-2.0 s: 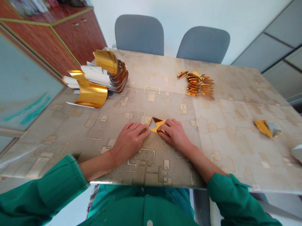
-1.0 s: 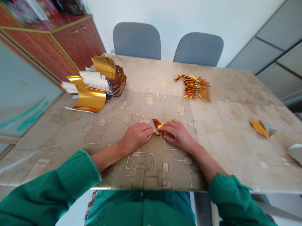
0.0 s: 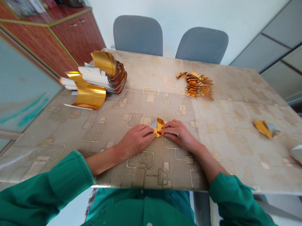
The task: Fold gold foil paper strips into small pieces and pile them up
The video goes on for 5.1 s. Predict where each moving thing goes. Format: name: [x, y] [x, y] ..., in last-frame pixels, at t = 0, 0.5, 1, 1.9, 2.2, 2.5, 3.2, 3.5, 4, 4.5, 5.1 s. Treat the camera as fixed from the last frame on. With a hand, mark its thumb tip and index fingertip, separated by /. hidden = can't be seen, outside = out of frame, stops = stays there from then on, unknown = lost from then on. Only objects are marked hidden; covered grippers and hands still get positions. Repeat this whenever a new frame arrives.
left hand: [152, 138]/[156, 136] [152, 139]/[156, 137] [153, 140]/[159, 134] [152, 140]/[160, 135] [152, 140]/[160, 135] [152, 140]/[160, 135] [153, 140]/[161, 134] [153, 142]/[160, 137] [151, 142]/[157, 138] [153, 138]/[153, 136] [149, 131]/[151, 131]
right hand: [163, 135]/[159, 134] [160, 130]/[160, 132] [160, 129]/[161, 131] [163, 126]/[167, 127] [164, 128]/[165, 127] [166, 127]/[166, 127] [163, 128]/[165, 127] [164, 128]/[166, 126] [160, 130]/[163, 127] [158, 133]/[158, 132] [159, 134]/[157, 134]

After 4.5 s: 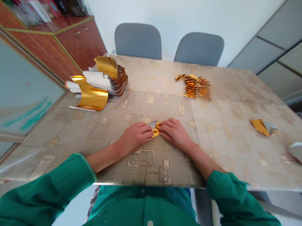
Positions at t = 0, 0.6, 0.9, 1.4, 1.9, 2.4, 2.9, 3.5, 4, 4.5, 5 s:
left hand: [153, 138]/[153, 136] [149, 131]/[151, 130] [149, 130]/[150, 130] [152, 131]/[150, 130] [150, 130]/[150, 131] [150, 129]/[149, 128] [150, 129]/[148, 129] [149, 126]/[145, 128] [148, 125]/[144, 129] [148, 126]/[144, 128] [152, 130]/[156, 129]
right hand: [158, 133]/[158, 132] [159, 133]/[157, 133] [161, 133]/[157, 132] [159, 130]/[157, 132] [160, 129]/[160, 131] [162, 127]/[162, 128] stops

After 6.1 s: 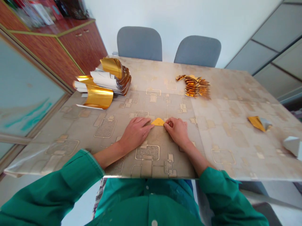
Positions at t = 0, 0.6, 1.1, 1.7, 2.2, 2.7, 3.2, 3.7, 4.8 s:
left hand: [150, 129]/[154, 127] [158, 121]/[153, 122] [151, 123]/[149, 121] [150, 122]/[155, 120] [151, 122]/[159, 120] [149, 120]/[156, 116] [150, 123]/[159, 119] [156, 124]/[155, 124] [156, 119]/[156, 120]
right hand: [166, 123]/[165, 126] [161, 121]/[167, 126] [165, 122]/[167, 126] [165, 123]/[163, 121] [164, 125]/[160, 120] [165, 124]/[161, 118] [164, 124]/[162, 120] [161, 123]/[160, 124] [163, 122]/[161, 120]

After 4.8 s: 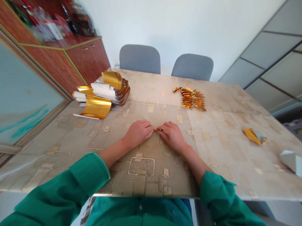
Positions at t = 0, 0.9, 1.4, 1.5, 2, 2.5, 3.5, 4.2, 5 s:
right hand: [159, 133]/[157, 131] [163, 129]/[159, 128] [163, 130]/[157, 127] [161, 131]/[156, 127] [160, 132]/[156, 126] [162, 132]/[157, 125] [161, 133]/[157, 129] [162, 133]/[159, 134] [159, 133]/[157, 131]

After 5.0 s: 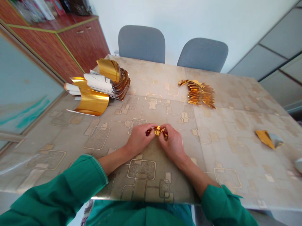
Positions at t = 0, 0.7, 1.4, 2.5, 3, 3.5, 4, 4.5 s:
small folded gold foil piece: [158, 131] [158, 131] [157, 131] [157, 131] [160, 127] [200, 110] [210, 107] [209, 104]
left hand: [153, 130]/[159, 129] [151, 132]/[155, 131] [152, 130]/[154, 130] [155, 131]/[158, 127] [157, 129]/[157, 120] [155, 129]/[158, 125] [155, 128]/[158, 127] [155, 129]/[158, 129]
right hand: [162, 133]/[160, 131] [163, 133]/[160, 132] [162, 132]/[159, 131] [164, 131]/[162, 130] [169, 127]/[168, 126] [204, 111]/[203, 111] [215, 110]/[215, 109] [215, 108]/[215, 106]

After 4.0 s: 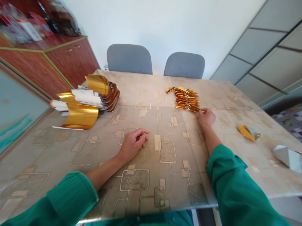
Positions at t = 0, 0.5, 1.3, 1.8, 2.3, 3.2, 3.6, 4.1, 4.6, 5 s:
gold foil sheet with white back: [97, 84] [97, 84] [97, 84] [97, 84] [97, 84] [96, 83] [93, 80] [89, 90] [148, 148] [149, 146]
left hand: [146, 135]/[149, 134] [146, 136]/[150, 136] [146, 136]/[150, 137] [144, 135]/[150, 135] [73, 94]/[80, 89] [83, 88]/[84, 89] [84, 87]/[76, 85] [89, 92]/[87, 89] [146, 136]/[151, 131] [148, 140]/[148, 140]
right hand: [201, 112]/[200, 111] [201, 110]/[201, 109] [200, 110]/[201, 109] [196, 115]/[196, 114] [167, 130]/[169, 131] [167, 130]/[169, 132] [167, 130]/[168, 132] [167, 130]/[168, 131] [164, 133]/[159, 130] [162, 140]/[159, 139]

